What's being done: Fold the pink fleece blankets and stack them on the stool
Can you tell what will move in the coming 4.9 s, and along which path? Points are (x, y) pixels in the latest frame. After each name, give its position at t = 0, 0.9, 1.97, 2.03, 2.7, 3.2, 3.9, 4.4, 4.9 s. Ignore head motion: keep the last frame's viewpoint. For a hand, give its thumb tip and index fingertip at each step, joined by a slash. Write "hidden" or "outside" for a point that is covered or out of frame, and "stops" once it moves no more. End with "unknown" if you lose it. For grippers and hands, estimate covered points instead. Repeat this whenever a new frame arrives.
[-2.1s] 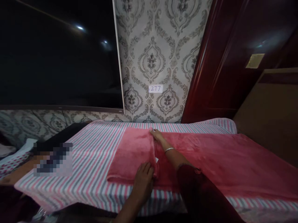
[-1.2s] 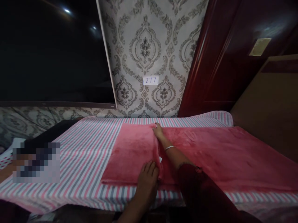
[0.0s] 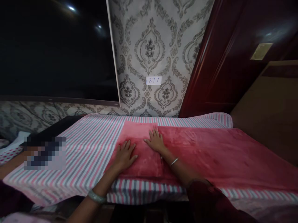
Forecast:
pink fleece blanket: (191, 152) (190, 152) (195, 153) (193, 152) (178, 143) (151, 153) (145, 134) (141, 152) (150, 154)
left hand: (134, 153)/(134, 145) (136, 131)/(133, 126) (121, 142)/(118, 138) (120, 145)/(117, 142) (117, 164)/(111, 156) (118, 171)/(111, 157) (97, 153)/(90, 137) (80, 162)/(81, 157) (105, 161)/(104, 150)
right hand: (144, 139)/(149, 131) (147, 129)/(150, 125) (146, 150)/(149, 139) (146, 150)/(149, 139) (148, 130)/(146, 123) (147, 133)/(147, 130) (148, 104)/(150, 104) (125, 131)/(127, 126) (133, 131)/(133, 127)

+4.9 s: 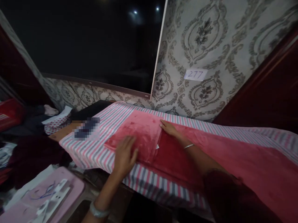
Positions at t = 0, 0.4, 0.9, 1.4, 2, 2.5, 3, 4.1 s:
pink fleece blanket: (179, 155) (197, 151) (184, 148) (185, 149) (191, 150) (184, 144) (179, 142) (182, 144)
left hand: (136, 149)/(135, 138) (158, 164)/(159, 151) (157, 160)/(159, 152) (169, 166)/(173, 160) (174, 170)/(177, 167) (188, 166)/(190, 155) (184, 166)/(186, 156) (189, 167)/(189, 161)
right hand: (159, 125)/(159, 121) (161, 136)/(161, 128) (202, 154)/(202, 145) (267, 192)/(262, 181) (261, 205)/(249, 194) (270, 198)/(264, 186) outside unknown

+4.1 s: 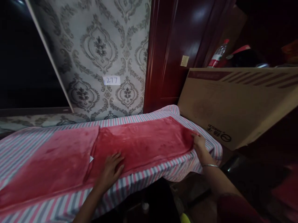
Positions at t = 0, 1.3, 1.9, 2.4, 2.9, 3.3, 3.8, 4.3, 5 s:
pink fleece blanket: (114, 147) (99, 153) (105, 156) (102, 155) (98, 153) stops

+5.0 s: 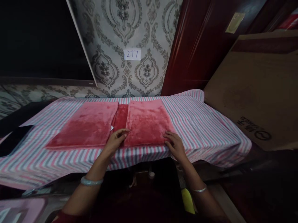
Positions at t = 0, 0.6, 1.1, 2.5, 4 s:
left hand: (129, 135)/(130, 132) (132, 126)/(134, 119) (130, 128)/(132, 127) (125, 142)/(131, 137) (127, 135)/(131, 133)
right hand: (165, 140)/(163, 136) (165, 138)/(162, 133) (172, 134)/(167, 133) (172, 141)/(169, 139) (177, 135)/(174, 135)

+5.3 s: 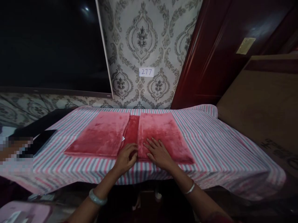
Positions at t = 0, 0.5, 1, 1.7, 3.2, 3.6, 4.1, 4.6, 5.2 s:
pink fleece blanket: (130, 134) (130, 134) (132, 137) (132, 136) (126, 133) stops
left hand: (135, 152)/(140, 150) (138, 154)/(142, 145) (144, 165)/(147, 151) (142, 165)/(146, 153) (143, 132)/(145, 125) (152, 121)/(148, 116) stops
right hand: (146, 154)/(143, 144) (143, 151)/(141, 142) (147, 121)/(145, 116) (141, 120)/(141, 116) (151, 128)/(150, 122) (178, 117)/(175, 112) (167, 111)/(165, 109) (167, 114)/(166, 115) (163, 129)/(166, 121)

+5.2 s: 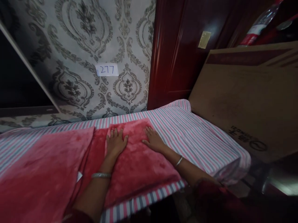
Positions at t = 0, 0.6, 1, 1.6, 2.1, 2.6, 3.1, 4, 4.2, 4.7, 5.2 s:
pink fleece blanket: (88, 161) (89, 159) (88, 167) (91, 165) (91, 168) (91, 171) (92, 171) (95, 167) (95, 167) (97, 164) (98, 167)
left hand: (126, 136)/(121, 130) (128, 135)/(123, 129) (131, 176)/(128, 159) (131, 178)/(128, 160) (130, 182)/(127, 164) (76, 196)/(73, 181) (79, 194)/(81, 186) (87, 143)/(87, 142) (85, 139)/(86, 133) (99, 143)/(95, 133) (94, 165)/(90, 151)
right hand: (141, 141)/(144, 130) (152, 163)/(151, 149) (152, 163)/(151, 149) (154, 162)/(152, 150) (135, 162)/(133, 149) stops

